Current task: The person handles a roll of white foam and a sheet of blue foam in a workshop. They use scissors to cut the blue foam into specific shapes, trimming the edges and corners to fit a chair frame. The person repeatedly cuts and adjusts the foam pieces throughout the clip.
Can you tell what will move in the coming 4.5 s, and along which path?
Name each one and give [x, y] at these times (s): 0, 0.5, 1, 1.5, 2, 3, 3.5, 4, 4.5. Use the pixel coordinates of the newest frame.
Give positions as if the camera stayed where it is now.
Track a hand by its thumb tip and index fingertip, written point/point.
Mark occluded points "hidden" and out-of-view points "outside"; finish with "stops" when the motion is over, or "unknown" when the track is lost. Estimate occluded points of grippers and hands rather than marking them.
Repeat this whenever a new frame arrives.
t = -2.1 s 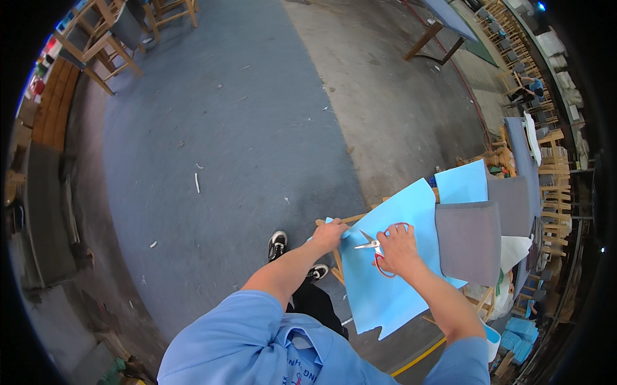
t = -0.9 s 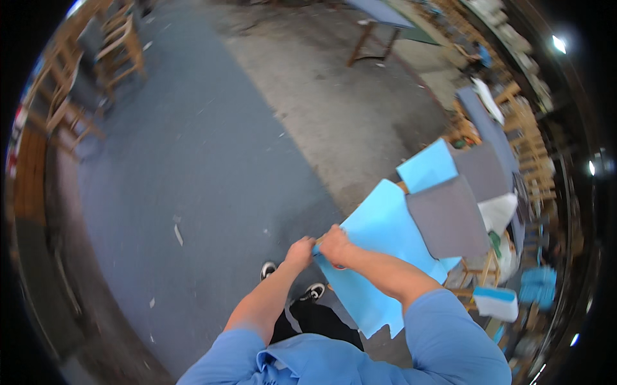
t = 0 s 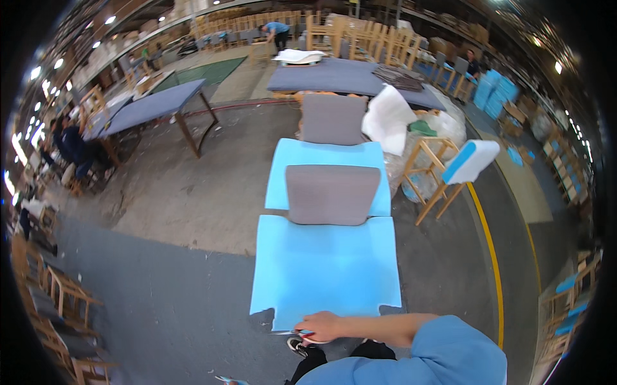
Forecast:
red-handled scissors: [302, 334] [452, 317] [471, 280] [429, 186] [333, 146] [337, 152] [337, 152] [326, 155] [367, 175]
bunch of blue foam scraps: [231, 380] [352, 294] [403, 266] [403, 224] [396, 219] [386, 214] [385, 221] stops
light blue foam sheet: [328, 159] [328, 159] [328, 159] [328, 159] [328, 159] [322, 185] [319, 181] [319, 184] [321, 176]
left hand: [238, 371]/[234, 366] [349, 283]/[348, 279] [406, 243]/[404, 249] [399, 206]/[398, 202] [382, 208]/[374, 220] [377, 225]/[376, 233] [366, 206]/[361, 211] stops
right hand: [302, 344]/[299, 331] [440, 320]/[443, 312] [466, 287]/[465, 286] [432, 198]/[426, 187] [335, 155]/[326, 149] [369, 198]/[362, 209] [363, 197]/[358, 200] [329, 158]/[319, 154] [363, 171]/[353, 176]

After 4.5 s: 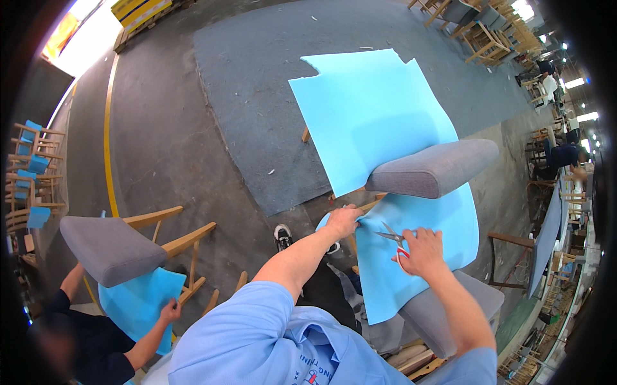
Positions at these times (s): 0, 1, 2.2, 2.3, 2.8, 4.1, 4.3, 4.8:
red-handled scissors: [399, 244] [374, 241] [424, 263] stops
bunch of blue foam scraps: [324, 222] [321, 222] [383, 181] [393, 183] [396, 184] [506, 144] [481, 123] [442, 153]
light blue foam sheet: [371, 116] [371, 116] [371, 116] [375, 104] [373, 95] [437, 91] stops
light blue foam sheet: [416, 245] [415, 245] [429, 232] [429, 232] [429, 232] [418, 230] [419, 232] [423, 237]
wooden chair with grey backrest: [427, 169] [427, 169] [437, 159] [427, 159] [422, 146] [434, 148] stops
left hand: [358, 224]/[362, 214] [352, 222]/[357, 213] [382, 193]/[397, 159] [392, 192]/[410, 157] [403, 179]/[419, 141] [505, 158]/[508, 156] [478, 150]/[479, 160] [429, 180]/[438, 190]
right hand: [397, 257]/[409, 238] [375, 232]/[378, 230] [414, 200]/[405, 195] [415, 195]/[405, 189] [408, 168]/[395, 160] [430, 188]/[441, 190] [431, 187]/[438, 190] [430, 191]/[435, 191]

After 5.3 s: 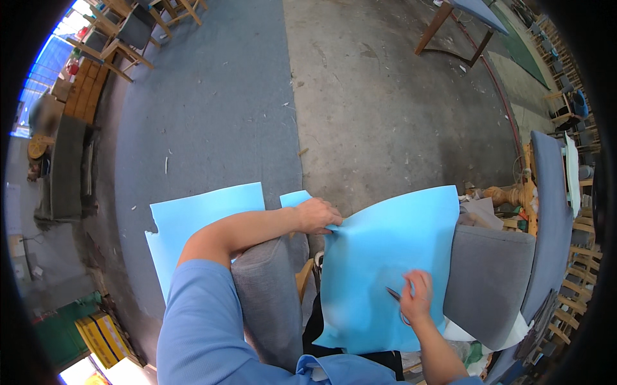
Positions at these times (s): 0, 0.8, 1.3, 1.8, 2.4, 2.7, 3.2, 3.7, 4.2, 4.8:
red-handled scissors: [401, 301] [413, 310] [364, 239] [357, 235] [357, 234] [353, 244] [342, 236] [353, 206] [340, 184] [378, 227]
bunch of blue foam scraps: [297, 200] [298, 198] [301, 196] [301, 194] [299, 194] [300, 193] [291, 196] [295, 189] [313, 189] [315, 186]
left hand: [328, 234]/[337, 225] [330, 231]/[338, 222] [331, 230]/[336, 222] [331, 230]/[334, 221] [329, 228]/[332, 221] [326, 224]/[331, 219] [321, 218]/[324, 215] [307, 193]/[309, 188] [307, 190]/[316, 182] [309, 188]/[316, 178]
right hand: [408, 283]/[405, 277] [408, 332]/[415, 310] [373, 252]/[379, 229] [367, 244]/[370, 223] [370, 237]/[370, 229] [356, 241]/[358, 234] [342, 238]/[344, 224] [357, 227]/[366, 201] [338, 209]/[337, 200] [329, 208]/[331, 200]

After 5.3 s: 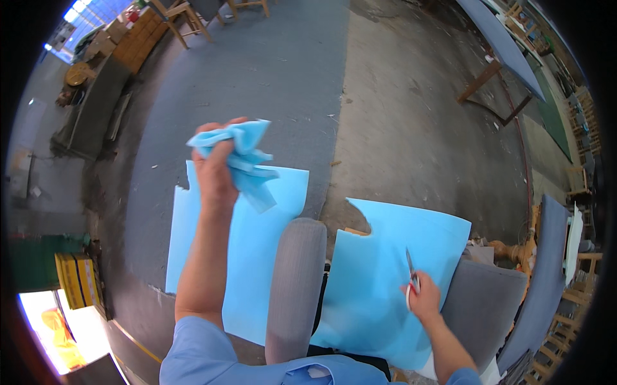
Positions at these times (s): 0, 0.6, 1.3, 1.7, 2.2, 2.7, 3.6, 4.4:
red-handled scissors: [413, 276] [407, 307] outside outside outside outside outside outside
bunch of blue foam scraps: [243, 159] outside outside outside outside outside [240, 383] [168, 375]
left hand: [232, 145]/[225, 129] outside outside outside outside outside outside [182, 380]/[186, 379]
right hand: [403, 286]/[416, 273] [403, 283]/[406, 272] [250, 367]/[236, 353] outside outside outside outside outside

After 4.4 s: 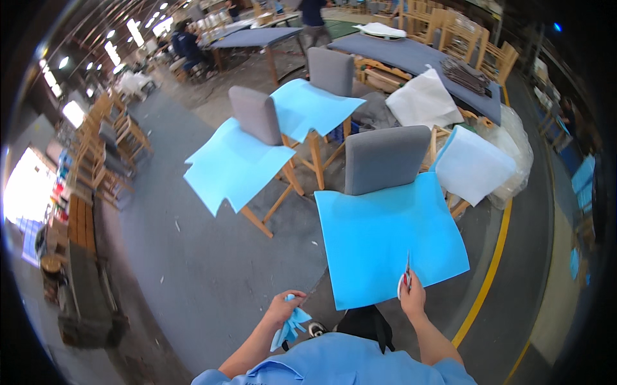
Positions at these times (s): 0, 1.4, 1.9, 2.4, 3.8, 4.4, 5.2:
red-handled scissors: [407, 276] [403, 237] [403, 237] [403, 237] [366, 273] [369, 268] [372, 271]
bunch of blue foam scraps: [290, 323] [371, 317] [349, 326] [346, 319] stops
bright blue foam sheet: [388, 241] [389, 238] [386, 236] [392, 230] stops
left hand: [302, 299]/[305, 296] [352, 307]/[345, 305] [370, 292]/[352, 282] [365, 286]/[359, 282] [362, 285]/[357, 279] [360, 286]/[356, 282] [357, 290]/[352, 280]
right hand: [404, 282]/[411, 268] [378, 283]/[354, 278] [368, 286]/[352, 277] [370, 283]/[361, 280] [381, 267]/[360, 260] [382, 262]/[371, 256] [376, 274]/[366, 267]

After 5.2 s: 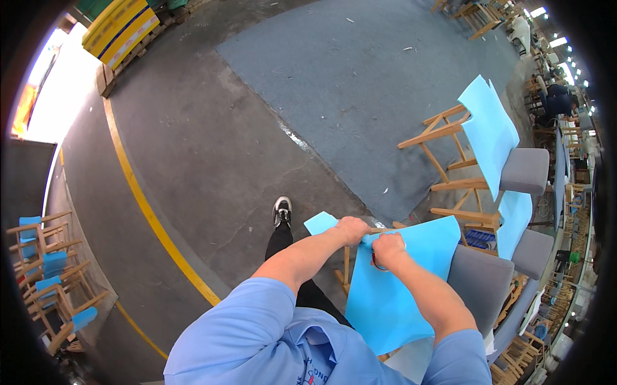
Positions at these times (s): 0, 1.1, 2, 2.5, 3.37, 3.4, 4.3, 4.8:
red-handled scissors: [377, 258] [371, 222] [415, 292] [417, 297] [417, 297] [417, 297] [418, 287] [387, 337]
bunch of blue foam scraps: [322, 223] [332, 216] [227, 337] [322, 356] [319, 365] [319, 365] [330, 350] [333, 347]
left hand: [356, 238]/[367, 234] [352, 216]/[359, 208] [233, 311]/[229, 314] [344, 345]/[341, 339] [348, 344]/[340, 334] [351, 344]/[343, 334] [357, 331]/[354, 328] [358, 330]/[357, 326]
right hand: [372, 262]/[381, 251] [372, 230]/[376, 222] [403, 308]/[412, 297] [378, 324]/[374, 312] [371, 330]/[360, 326] [371, 329]/[360, 326] [412, 295]/[424, 283] [396, 339]/[390, 331]

